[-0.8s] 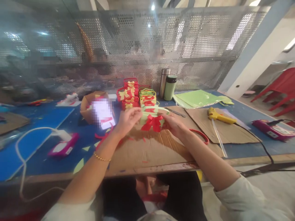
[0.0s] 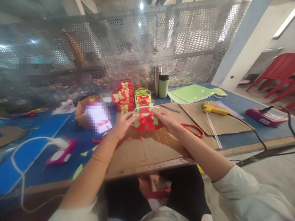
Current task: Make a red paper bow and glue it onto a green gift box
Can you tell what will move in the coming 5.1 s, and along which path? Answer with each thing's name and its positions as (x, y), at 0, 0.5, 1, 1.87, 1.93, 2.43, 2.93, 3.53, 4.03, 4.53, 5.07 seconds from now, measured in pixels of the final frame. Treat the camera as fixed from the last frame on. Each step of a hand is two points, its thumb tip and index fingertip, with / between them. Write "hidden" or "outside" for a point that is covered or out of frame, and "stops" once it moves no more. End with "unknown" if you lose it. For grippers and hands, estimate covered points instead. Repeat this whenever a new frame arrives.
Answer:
green gift box with red bow: (146, 119) (139, 116) (139, 116) (139, 117) (139, 117) (140, 117) (139, 118) (140, 118) (139, 117) stops
left hand: (140, 115)/(141, 114) (134, 112)/(133, 113) (132, 111)/(132, 113) (134, 112)/(135, 114) (134, 112)/(135, 114) (135, 113)/(135, 115) (136, 115)/(137, 117) (134, 113)/(134, 115) stops
right hand: (148, 109)/(151, 120) (153, 110)/(153, 115) (146, 118)/(152, 126) (140, 134)/(140, 129) (140, 134)/(140, 129) (142, 130)/(142, 131) (139, 125)/(139, 128) (136, 139)/(138, 143) (142, 154)/(146, 160) (140, 132)/(142, 135) (139, 138)/(143, 143)

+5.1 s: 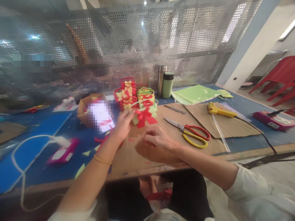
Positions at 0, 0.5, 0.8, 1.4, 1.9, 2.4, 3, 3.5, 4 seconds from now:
green gift box with red bow: (144, 115) (143, 116) (145, 117) (145, 120) stops
right hand: (144, 139)/(147, 144) (161, 122)/(167, 126) (154, 113)/(160, 117) (148, 116)/(148, 120) (148, 116)/(148, 120) (148, 118)/(147, 120) (149, 118)/(148, 119) (149, 119)/(148, 121) (150, 115)/(149, 118)

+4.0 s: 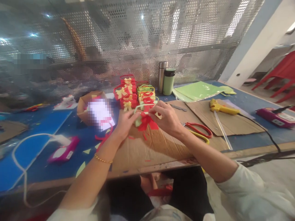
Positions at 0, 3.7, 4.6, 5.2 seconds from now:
green gift box with red bow: (147, 118) (149, 111) (148, 111) (152, 111)
left hand: (142, 113)/(143, 114) (144, 105)/(141, 107) (141, 105)/(140, 105) (123, 108)/(126, 107)
right hand: (151, 113)/(149, 116) (158, 126)/(157, 130) stops

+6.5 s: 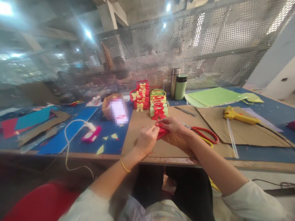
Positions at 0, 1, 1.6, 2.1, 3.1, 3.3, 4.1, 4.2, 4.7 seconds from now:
stack of red paper pieces: (161, 131) (159, 129) (163, 125) (162, 134) (158, 132) stops
branching red paper offcut: (158, 133) (150, 134) (139, 132) (134, 130) stops
left hand: (157, 131)/(157, 132) (153, 128)/(152, 119) (142, 126)/(141, 126) (160, 131)/(163, 132) (160, 118)/(158, 125) (163, 121)/(161, 119) (158, 123)/(165, 122) (156, 123)/(163, 121) (157, 121)/(160, 124)
right hand: (156, 125)/(156, 126) (161, 122)/(158, 120) (165, 118)/(161, 115) (167, 115)/(163, 115) (160, 112)/(166, 121) (157, 111)/(158, 118) (152, 120)/(152, 122) (153, 121)/(151, 122) (157, 122)/(153, 121)

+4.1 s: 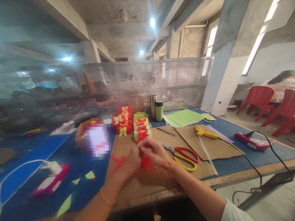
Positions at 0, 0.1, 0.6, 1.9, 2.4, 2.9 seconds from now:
small red paper strip: (148, 150) (149, 151) (141, 152) (145, 145) (144, 145) (138, 145)
left hand: (145, 150)/(152, 148) (144, 150)/(151, 147) (144, 148)/(147, 150) (147, 147)/(151, 149) (140, 143)/(143, 146) (141, 147)/(141, 143)
right hand: (139, 149)/(140, 151) (141, 149)/(139, 151) (145, 150)/(140, 149) (150, 142)/(148, 142) (147, 146)/(143, 146) (151, 141)/(150, 141)

